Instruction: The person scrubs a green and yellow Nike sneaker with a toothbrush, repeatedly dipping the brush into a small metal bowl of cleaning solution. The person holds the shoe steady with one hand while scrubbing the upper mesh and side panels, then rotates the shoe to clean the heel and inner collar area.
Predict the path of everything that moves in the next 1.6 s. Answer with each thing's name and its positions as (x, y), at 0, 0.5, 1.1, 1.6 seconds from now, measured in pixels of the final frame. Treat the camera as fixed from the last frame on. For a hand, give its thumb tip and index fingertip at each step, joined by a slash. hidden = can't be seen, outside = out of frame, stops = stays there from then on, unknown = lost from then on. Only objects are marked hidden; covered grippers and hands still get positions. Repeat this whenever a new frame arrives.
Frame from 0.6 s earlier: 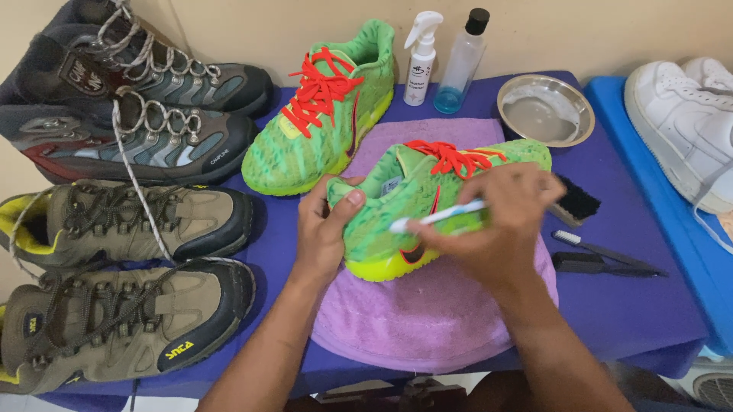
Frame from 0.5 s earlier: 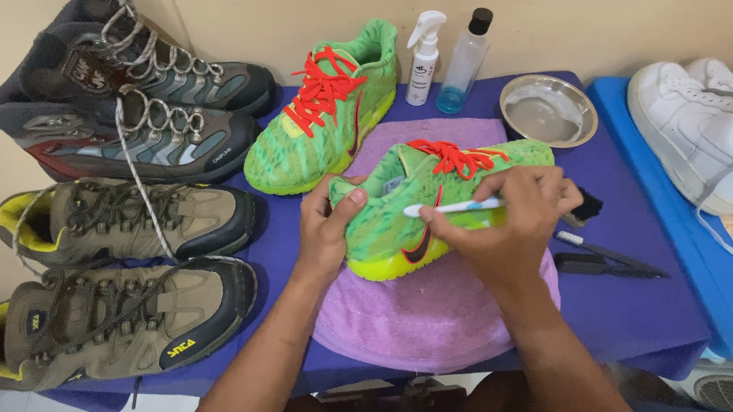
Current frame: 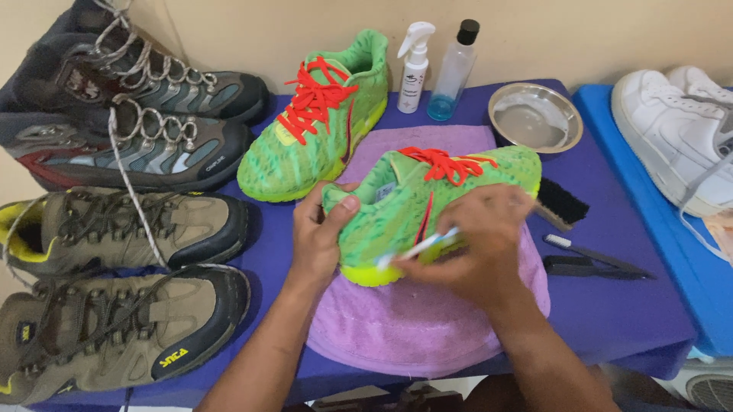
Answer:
green and yellow Nike sneaker: (421, 212) (422, 212) (418, 206) (402, 205)
white and blue toothbrush: (435, 240) (487, 197) (517, 202) (545, 179)
left hand: (354, 200)/(359, 193) (356, 201)/(354, 205) (338, 193)/(344, 185) (315, 180)/(328, 172)
right hand: (391, 263)/(441, 235) (442, 200)/(495, 196) (483, 191)/(532, 202) (552, 184)/(558, 177)

